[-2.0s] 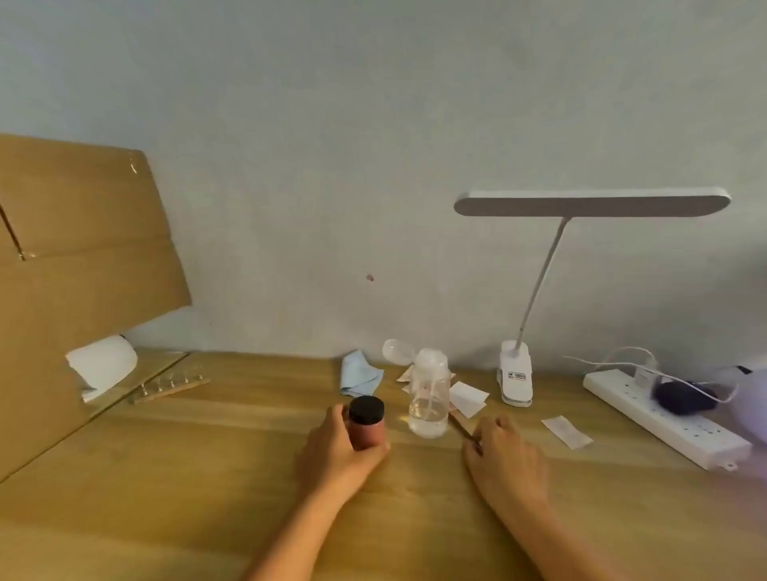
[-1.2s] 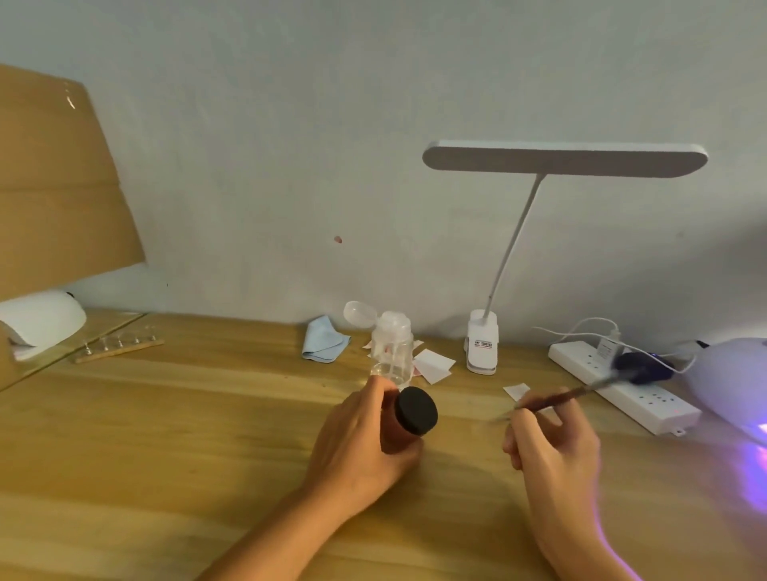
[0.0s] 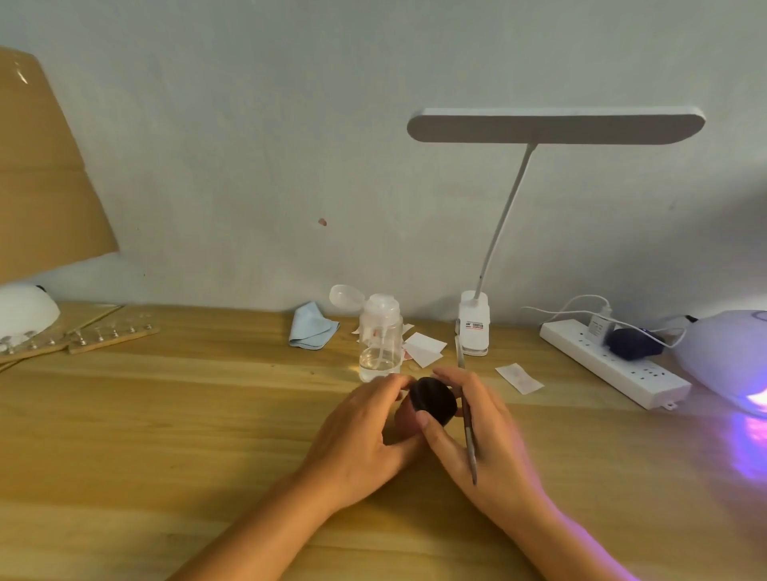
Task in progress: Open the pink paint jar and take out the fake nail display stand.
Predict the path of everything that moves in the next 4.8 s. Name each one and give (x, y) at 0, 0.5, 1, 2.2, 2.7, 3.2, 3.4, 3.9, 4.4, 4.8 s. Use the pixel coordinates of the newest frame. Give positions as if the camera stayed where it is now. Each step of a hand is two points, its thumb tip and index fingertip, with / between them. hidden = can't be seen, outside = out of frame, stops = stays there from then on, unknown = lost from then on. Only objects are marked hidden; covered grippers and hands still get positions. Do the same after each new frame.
pink paint jar: (410, 417) (426, 426) (427, 416) (437, 392) stops
black jar lid: (433, 400) (436, 399) (485, 389) stops
thin nail brush: (466, 419) (476, 413) (531, 387) hidden hidden hidden (557, 385) (522, 394) (520, 391) (493, 395)
fake nail display stand: (113, 338) (113, 338) (113, 338) (113, 338) (209, 378) (318, 423) (366, 443) (404, 444) (374, 445) (368, 442)
left hand: (435, 431)/(425, 386) (446, 436)/(436, 406) (431, 437)/(423, 392) unknown
right hand: (417, 418)/(432, 370) (436, 415)/(439, 367) (496, 369)/(500, 370) unknown

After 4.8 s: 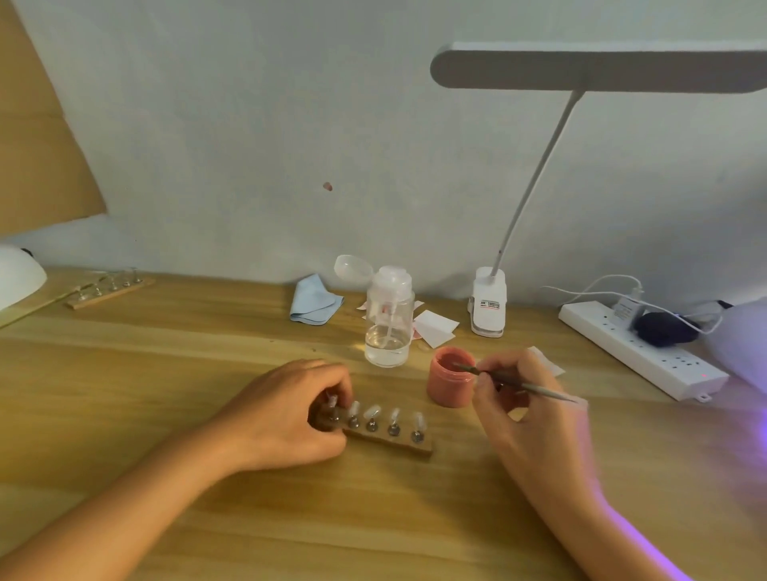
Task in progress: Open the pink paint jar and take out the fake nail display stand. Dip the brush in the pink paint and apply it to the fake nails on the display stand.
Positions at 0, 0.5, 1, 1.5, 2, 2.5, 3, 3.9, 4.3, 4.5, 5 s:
thin nail brush: (519, 383) (523, 385) (514, 382) (528, 373) (572, 413) (556, 423) (580, 417) (512, 350) (578, 451) (567, 448) (569, 448)
fake nail display stand: (375, 429) (387, 421) (392, 420) (395, 415) (404, 413) (403, 409) (402, 408) (397, 408) (401, 413) stops
left hand: (340, 436)/(348, 408) (356, 433)/(368, 406) (361, 433)/(375, 410) (368, 430)/(377, 410) (372, 425)/(383, 400) (372, 426)/(383, 400) (371, 425)/(382, 403) (366, 424)/(374, 394) (370, 430)/(379, 407) stops
right hand: (475, 386)/(479, 376) (480, 390)/(479, 375) (475, 389)/(471, 376) (488, 375)/(481, 366) (510, 384)/(504, 393) (481, 404)/(487, 412) (502, 391)/(511, 397) (477, 344)/(480, 352) (501, 417)/(505, 415) (487, 419)/(496, 426) (490, 419)/(505, 429)

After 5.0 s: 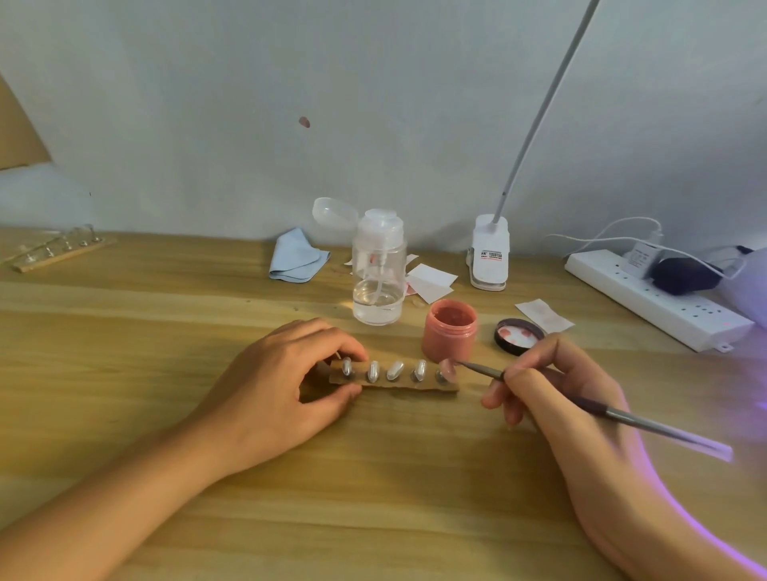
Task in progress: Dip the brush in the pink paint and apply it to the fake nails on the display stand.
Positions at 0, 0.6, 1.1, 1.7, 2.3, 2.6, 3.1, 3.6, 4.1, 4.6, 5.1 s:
thin nail brush: (591, 407) (574, 422) (516, 437) (519, 431) (576, 435) (564, 437) (581, 340) (509, 289) (570, 419) (571, 409) (570, 381)
fake nail display stand: (393, 374) (390, 373) (400, 395) (396, 388) (383, 371) (383, 371) (388, 369) (389, 368) (379, 357) (379, 358) (381, 366)
left hand: (357, 390)/(366, 366) (353, 387)/(361, 360) (365, 403)/(375, 378) (360, 399)/(366, 375) (359, 388)/(359, 360) (357, 389)/(358, 359) (363, 382)/(365, 358) (363, 383)/(367, 342) (360, 376)/(368, 340) (358, 375)/(363, 343) (352, 385)/(362, 361)
right hand: (496, 377)/(514, 388) (485, 357)/(491, 356) (453, 413)/(479, 372) (463, 407)/(488, 367) (486, 384)/(508, 395) (479, 397)/(498, 396) (521, 324)/(504, 311) (481, 294)/(483, 312) (492, 388)/(498, 379) (491, 368)/(507, 372) (502, 363)/(506, 371)

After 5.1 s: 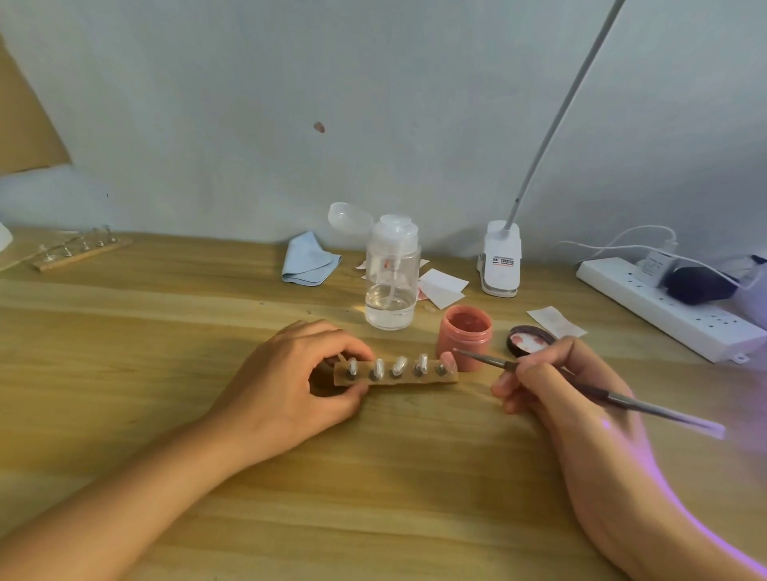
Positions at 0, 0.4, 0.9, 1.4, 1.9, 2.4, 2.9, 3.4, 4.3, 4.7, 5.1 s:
thin nail brush: (587, 391) (583, 395) (592, 396) (563, 329) (570, 279) (520, 327) (587, 307) (539, 317) (535, 321) (575, 344) (604, 387)
right hand: (517, 370)/(522, 379) (505, 379)/(517, 383) (521, 387)/(528, 394) (523, 327)/(509, 326) (532, 273)/(524, 270) (460, 367)/(481, 305) (556, 287)/(512, 277) (513, 312)/(514, 326) (501, 320)/(507, 330) (527, 322)/(516, 330) (529, 367)/(532, 369)

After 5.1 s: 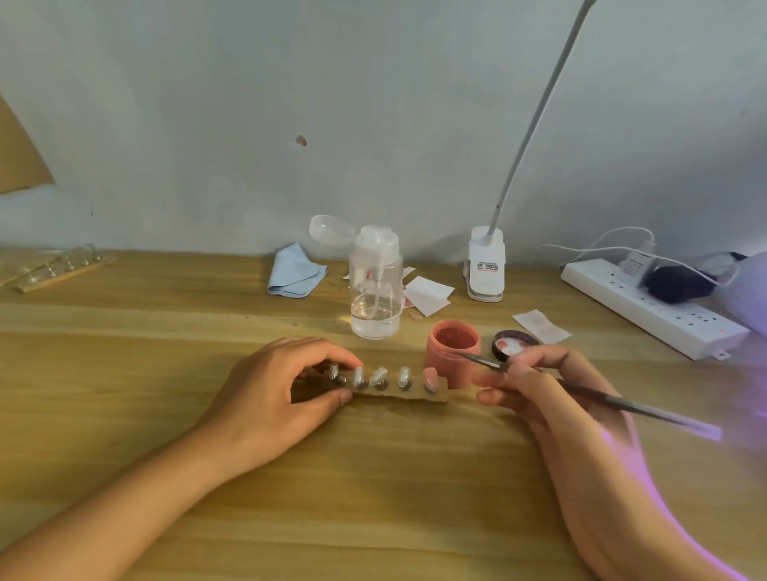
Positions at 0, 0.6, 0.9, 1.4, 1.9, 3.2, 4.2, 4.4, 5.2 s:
thin nail brush: (581, 392) (575, 403) (580, 400) (604, 366) (523, 309) (558, 435) (519, 311) (527, 309) (568, 415)
fake nail display stand: (382, 383) (384, 385) (384, 385) (378, 383) (373, 378) (377, 379) (368, 387) (364, 386) (370, 398)
left hand: (347, 398)/(362, 371) (348, 397)/(362, 360) (348, 398)/(365, 361) (349, 399)/(355, 378) (349, 392)/(362, 362) (357, 394)/(370, 367) (344, 405)/(359, 375) (346, 397)/(364, 376) (383, 422)/(378, 386)
right hand: (508, 373)/(512, 375) (486, 389)/(514, 401) (500, 392)/(518, 404) (530, 347)/(504, 344) (493, 306)/(496, 320) (471, 408)/(480, 407) (484, 325)/(496, 324) (494, 320)/(508, 320) (482, 389)/(493, 401)

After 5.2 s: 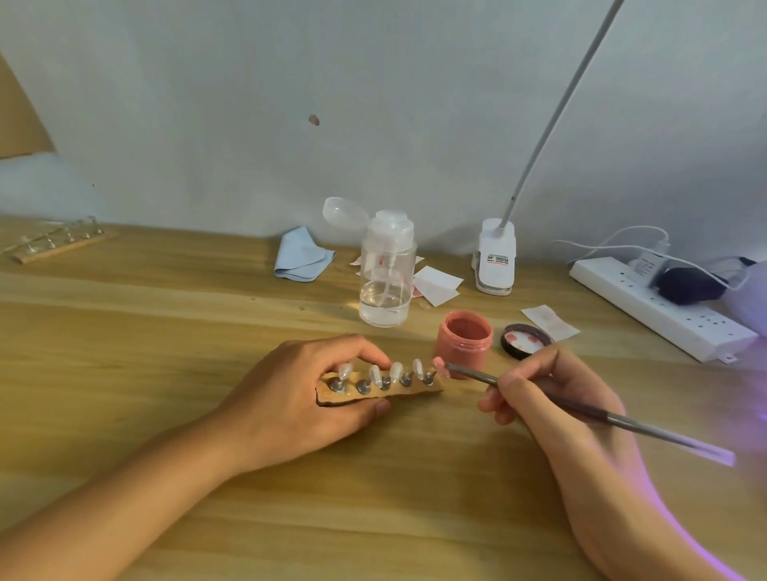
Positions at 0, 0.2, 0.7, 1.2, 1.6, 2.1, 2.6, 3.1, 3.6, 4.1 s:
thin nail brush: (585, 410) (583, 409) (578, 413) (589, 412) (589, 412) (606, 400) (611, 303) (587, 305) (602, 411) (591, 419)
left hand: (394, 409)/(390, 372) (396, 411)/(389, 373) (394, 406)/(387, 375) (394, 406)/(387, 375) (397, 407)/(389, 367) (394, 413)/(393, 364) (393, 401)/(402, 360) (394, 400)/(400, 362) (388, 410)/(398, 374) (384, 409)/(395, 369)
right hand: (496, 380)/(507, 392) (495, 378)/(509, 394) (482, 380)/(499, 392) (490, 380)/(512, 396) (497, 380)/(513, 398) (522, 362)/(530, 366) (548, 303)/(538, 308) (523, 305)/(536, 316) (504, 378)/(522, 385) (503, 389)/(520, 403)

